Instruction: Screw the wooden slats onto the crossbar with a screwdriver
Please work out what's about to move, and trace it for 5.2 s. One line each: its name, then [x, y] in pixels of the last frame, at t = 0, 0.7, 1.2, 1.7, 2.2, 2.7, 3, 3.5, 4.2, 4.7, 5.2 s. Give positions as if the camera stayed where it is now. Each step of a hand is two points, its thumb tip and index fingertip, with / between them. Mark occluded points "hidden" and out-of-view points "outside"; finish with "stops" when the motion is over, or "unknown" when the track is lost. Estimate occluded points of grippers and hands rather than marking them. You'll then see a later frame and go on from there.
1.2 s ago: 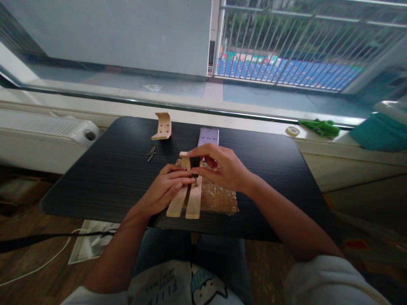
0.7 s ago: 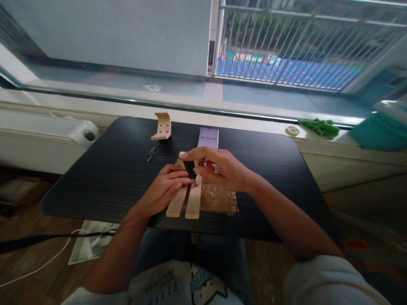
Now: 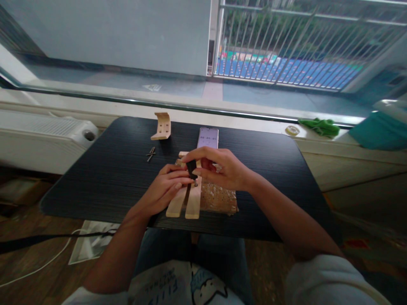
right hand: [193, 172]/[180, 163] [189, 172]/[188, 159] [190, 171]/[189, 158] [194, 173]/[186, 163] [195, 168]/[187, 159] [191, 172]/[186, 161] [191, 172]/[189, 160] [190, 172]/[190, 158] [193, 172]/[184, 162] stops

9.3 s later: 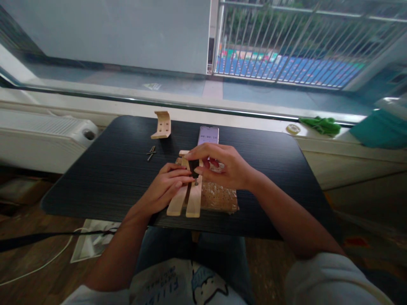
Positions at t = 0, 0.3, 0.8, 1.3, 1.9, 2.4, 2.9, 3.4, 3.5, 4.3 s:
right hand: [196, 168]/[184, 160] [197, 168]/[183, 158] [196, 168]/[183, 158] [192, 171]/[187, 158] [191, 171]/[192, 158] [190, 172]/[193, 157] [190, 172]/[188, 159] [201, 168]/[188, 161] [200, 168]/[189, 161] [193, 171]/[193, 157]

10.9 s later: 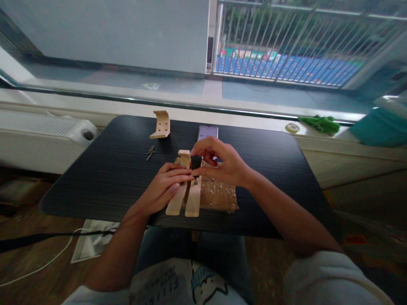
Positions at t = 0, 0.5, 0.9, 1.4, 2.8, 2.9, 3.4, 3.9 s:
right hand: [191, 174]/[190, 157] [191, 171]/[194, 159] [194, 172]/[190, 161] [196, 168]/[187, 161] [191, 175]/[189, 161] [191, 175]/[190, 162] [192, 172]/[190, 162] [197, 167]/[189, 161]

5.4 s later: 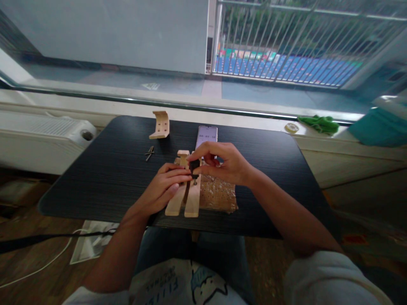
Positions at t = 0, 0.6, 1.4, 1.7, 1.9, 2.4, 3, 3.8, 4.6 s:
right hand: [191, 174]/[187, 163] [191, 170]/[192, 160] [194, 170]/[187, 163] [193, 172]/[184, 166] [192, 172]/[180, 167] [193, 171]/[183, 163] [190, 174]/[188, 161] [189, 172]/[187, 161] [197, 168]/[186, 159]

